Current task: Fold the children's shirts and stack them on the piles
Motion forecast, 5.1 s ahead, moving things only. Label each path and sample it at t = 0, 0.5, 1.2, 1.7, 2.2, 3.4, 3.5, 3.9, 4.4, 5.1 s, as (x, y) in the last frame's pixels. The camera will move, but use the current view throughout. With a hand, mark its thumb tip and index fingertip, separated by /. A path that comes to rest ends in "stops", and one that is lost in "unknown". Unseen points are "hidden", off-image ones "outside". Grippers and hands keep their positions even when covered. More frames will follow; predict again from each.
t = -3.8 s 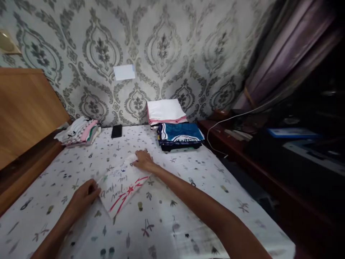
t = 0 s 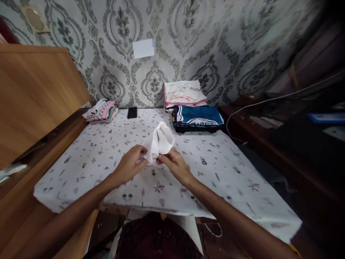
white shirt with small black logo: (160, 142) (152, 155) (146, 165) (152, 159) (151, 160) (152, 158) (152, 158) (146, 170) (149, 170) (153, 171)
left hand: (149, 161)/(148, 154) (116, 144)/(113, 142) (122, 162)/(122, 165) (129, 125)/(131, 120) (129, 132)/(131, 131) (132, 149)/(130, 148) (130, 152)/(128, 151) (98, 217)/(103, 215) (119, 143)/(116, 143) (137, 148)/(139, 141)
right hand: (156, 156)/(155, 156) (179, 146)/(182, 149) (169, 161)/(164, 156) (190, 149)/(187, 146) (169, 150)/(167, 146) (172, 169)/(171, 166) (174, 178)/(173, 171) (182, 187)/(178, 184) unknown

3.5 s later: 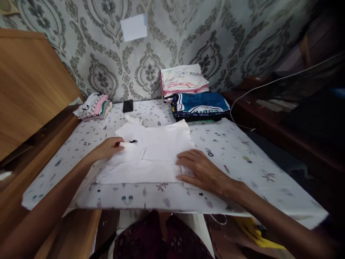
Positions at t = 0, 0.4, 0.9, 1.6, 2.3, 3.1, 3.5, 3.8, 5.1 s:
white shirt with small black logo: (151, 154) (144, 169) (149, 166) (154, 168) (155, 168) (152, 167) (151, 161) (151, 162) (155, 166)
left hand: (125, 149)/(123, 148) (81, 240)/(92, 233) (114, 140)/(111, 140) (134, 144)/(135, 136) (124, 128)/(123, 126) (115, 128)/(113, 127) (110, 149)/(109, 150) (113, 151)/(112, 149) (119, 200)/(114, 205)
right hand: (178, 174)/(176, 167) (187, 184)/(183, 180) unknown

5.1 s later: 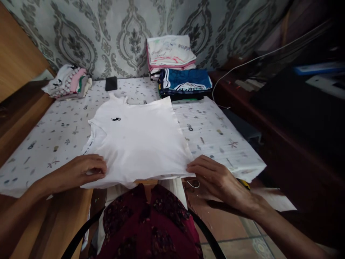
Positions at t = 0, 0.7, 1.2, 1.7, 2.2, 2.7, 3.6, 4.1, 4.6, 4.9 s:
white shirt with small black logo: (139, 140) (145, 139) (142, 144) (140, 139) (141, 146) (145, 147) (147, 147) (143, 145) (142, 148) (147, 146)
left hand: (105, 172)/(100, 178) (142, 153)/(150, 140) (116, 95)/(113, 93) (101, 95)/(101, 94) (103, 137)/(110, 135) (155, 116)/(155, 103) (172, 115)/(172, 118) (111, 110)/(115, 110) (112, 127)/(112, 117) (122, 139)/(123, 125)
right hand: (194, 172)/(184, 174) (178, 136)/(173, 128) (166, 101)/(171, 98) (170, 105)/(172, 102) (175, 117)/(172, 117) (169, 106)/(168, 104) (176, 114)/(174, 116) (168, 110)/(163, 106) (160, 122)/(159, 112) (160, 121)/(159, 112)

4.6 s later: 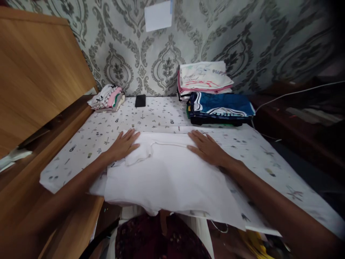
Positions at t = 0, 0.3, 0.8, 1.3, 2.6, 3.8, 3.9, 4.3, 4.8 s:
white shirt with small black logo: (166, 171) (172, 170) (166, 173) (169, 174) (167, 156) (170, 157) (169, 157) (171, 156) (171, 156)
left hand: (140, 144)/(140, 133) (148, 159)/(150, 144) (106, 201)/(125, 190) (113, 184)/(122, 181) (123, 154)/(122, 151) (140, 172)/(145, 155) (142, 160)/(148, 147) (155, 160)/(158, 145) (193, 159)/(196, 150)
right hand: (189, 147)/(188, 134) (188, 146)/(188, 134) (225, 229)/(216, 200) (246, 216)/(226, 201) (214, 159)/(212, 154) (211, 160)/(211, 153) (211, 160)/(211, 153) (221, 160)/(214, 153) (227, 172)/(223, 155)

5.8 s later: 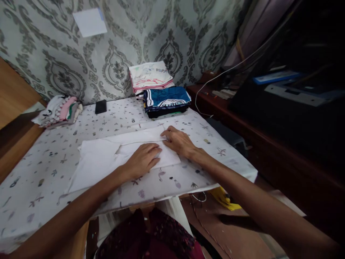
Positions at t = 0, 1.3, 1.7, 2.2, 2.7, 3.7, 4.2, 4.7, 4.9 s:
white shirt with small black logo: (127, 155) (129, 153) (127, 153) (122, 157) (120, 153) (114, 156) (110, 158) stops
left hand: (160, 158)/(163, 153) (136, 150)/(127, 135) (136, 142)/(136, 135) (156, 131)/(160, 128) (134, 123)/(136, 121) (122, 135)/(123, 133) (120, 150)/(129, 147) (115, 155)/(122, 158) (112, 148)/(122, 147)
right hand: (166, 140)/(162, 137) (147, 137)/(146, 131) (167, 135)/(169, 140) (173, 156)/(177, 155) (153, 151)/(155, 152) (130, 168)/(123, 167) (129, 164)/(126, 164) (123, 177)/(120, 179) (125, 173)/(123, 176)

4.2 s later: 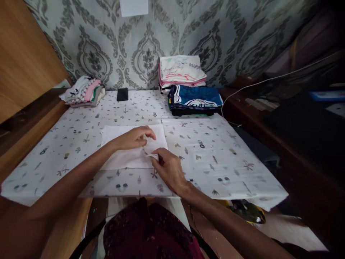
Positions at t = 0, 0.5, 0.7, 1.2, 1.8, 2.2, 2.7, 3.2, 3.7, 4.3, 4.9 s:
white shirt with small black logo: (134, 147) (134, 147) (134, 147) (134, 147) (136, 147) (118, 144) (114, 144) (115, 145) (114, 145) (113, 145) (111, 148)
left hand: (145, 142)/(154, 140) (140, 145)/(145, 150) (139, 138)/(148, 139) (164, 142)/(165, 130) (153, 128)/(156, 127) (135, 118)/(134, 114) (109, 122)/(109, 123) (109, 126)/(113, 123) (124, 156)/(132, 144) (117, 171)/(128, 159) (123, 174)/(125, 178)
right hand: (153, 158)/(150, 157) (146, 169)/(143, 169) (152, 165)/(148, 168) (156, 165)/(157, 169) (164, 161)/(169, 163) (139, 158)/(137, 159) (100, 163)/(93, 162) (91, 167)/(83, 165) (119, 129)/(116, 128) (117, 136)/(116, 128) (117, 135)/(115, 128)

